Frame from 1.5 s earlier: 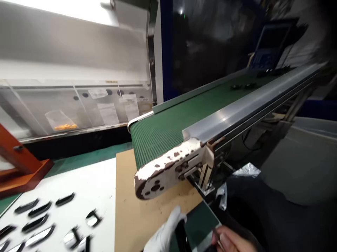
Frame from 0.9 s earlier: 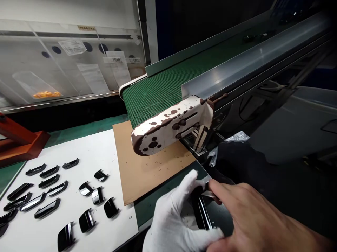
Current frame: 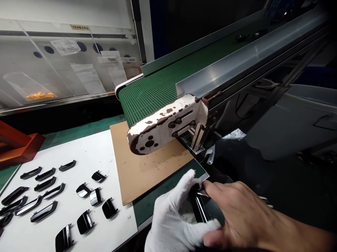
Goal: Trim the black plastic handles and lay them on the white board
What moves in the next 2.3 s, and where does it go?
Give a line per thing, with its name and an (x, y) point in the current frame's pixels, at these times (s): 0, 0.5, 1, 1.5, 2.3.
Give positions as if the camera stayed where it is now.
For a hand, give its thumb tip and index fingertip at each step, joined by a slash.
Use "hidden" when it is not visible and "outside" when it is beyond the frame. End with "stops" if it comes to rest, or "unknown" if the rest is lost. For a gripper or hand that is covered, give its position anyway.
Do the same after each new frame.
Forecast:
glossy black plastic handle: (199, 206) (198, 208) (199, 206) (196, 200) (188, 198)
cream utility knife: (206, 193) (205, 197) (207, 201) (214, 204) (241, 217)
left hand: (216, 222)/(197, 176) (217, 226)/(195, 178) (216, 221)/(194, 177) (219, 225)/(186, 166) (211, 225)/(181, 167)
right hand: (208, 245)/(205, 199) (207, 247)/(207, 203) (208, 243)/(211, 209) (202, 238)/(214, 212) (207, 224)/(209, 198)

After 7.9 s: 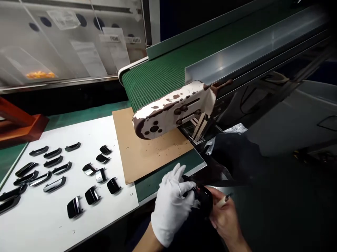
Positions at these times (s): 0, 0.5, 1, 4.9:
glossy black plastic handle: (190, 188) (187, 187) (184, 175) (144, 162)
glossy black plastic handle: (204, 201) (209, 194) (211, 174) hidden
cream utility knife: (223, 202) (214, 193) (198, 197) hidden
black plastic sprue: (196, 192) (199, 190) (198, 174) hidden
left hand: (188, 189)/(195, 186) (188, 188)/(192, 181) (174, 193)/(165, 167) (151, 172)/(148, 153)
right hand: (200, 200)/(196, 193) (199, 191)/(198, 192) (198, 178)/(200, 181) unknown

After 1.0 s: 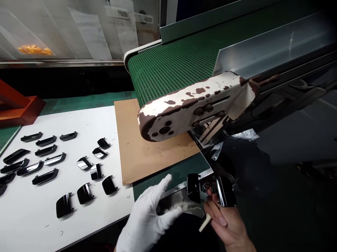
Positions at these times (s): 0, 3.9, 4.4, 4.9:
glossy black plastic handle: (193, 188) (145, 164) (139, 161) (139, 161)
glossy black plastic handle: (225, 190) hidden hidden (189, 205)
cream utility knife: (209, 217) hidden hidden (214, 200)
black plastic sprue: (209, 188) hidden hidden (203, 204)
left hand: (179, 209)/(171, 175) (152, 175)/(150, 153) (168, 198)/(161, 160) (204, 232)/(193, 177)

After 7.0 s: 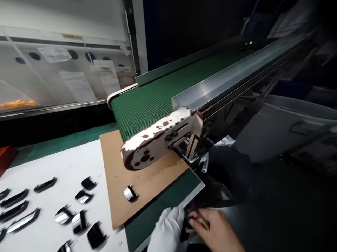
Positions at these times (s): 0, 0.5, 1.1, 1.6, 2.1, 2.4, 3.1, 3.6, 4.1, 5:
glossy black plastic handle: (185, 225) (185, 220) (184, 208) (191, 237) (192, 228) (191, 225) (191, 222) (194, 221) (194, 225) (187, 209)
cream utility knife: (203, 220) (241, 167) (225, 211) (204, 213) (202, 211) (200, 211) (201, 215) (207, 226) (228, 217) (227, 227)
right hand: (189, 225)/(188, 222) (238, 167)/(239, 157) (219, 234)/(216, 218) outside/(203, 229) outside/(198, 227) outside/(195, 223) outside/(206, 230) outside/(215, 238) (230, 211)/(220, 231) (200, 218)/(196, 218)

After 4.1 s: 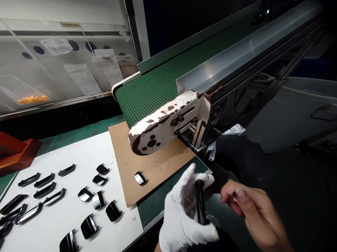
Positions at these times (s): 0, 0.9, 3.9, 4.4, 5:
glossy black plastic handle: (141, 178) (141, 178) (136, 184) (157, 194) (167, 197)
glossy black plastic handle: (201, 202) (194, 190) (85, 179) stops
cream utility knife: (235, 198) (234, 207) hidden (190, 206) (205, 199)
left hand: (237, 241)/(199, 166) (211, 204)/(191, 167) (151, 184)/(140, 164) (175, 204)/(153, 174) (195, 212)/(165, 169)
right hand: (238, 191)/(227, 210) (206, 199)/(202, 199) unknown

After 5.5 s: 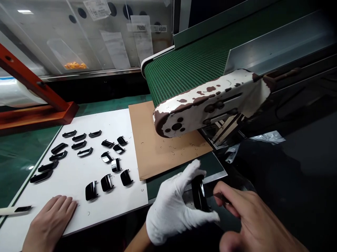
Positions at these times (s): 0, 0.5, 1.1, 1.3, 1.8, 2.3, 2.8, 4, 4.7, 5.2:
glossy black plastic handle: (199, 194) (210, 205) (209, 204) (209, 203) (209, 202) (208, 201) (205, 198) (200, 188) (200, 188) (201, 195)
cream utility knife: (224, 200) (222, 196) (220, 194) (219, 194) (218, 195) (220, 199) (220, 208) (249, 209) (284, 208) (246, 204)
left hand: (222, 226)/(199, 161) (231, 239)/(213, 168) (228, 233)/(211, 168) (228, 233)/(211, 171) (229, 230)/(210, 171) (228, 227)/(211, 171) (226, 224)/(205, 170) (190, 197)/(202, 164) (204, 214)/(206, 164) (215, 229)/(204, 168)
right hand: (220, 248)/(222, 214) (210, 247)/(208, 192) (209, 238)/(210, 194) (210, 237)/(210, 196) (210, 235)/(212, 196) (212, 232)/(216, 203) (209, 228)/(216, 209) (228, 197)/(222, 189) (243, 185)/(245, 184) (219, 187)/(217, 186)

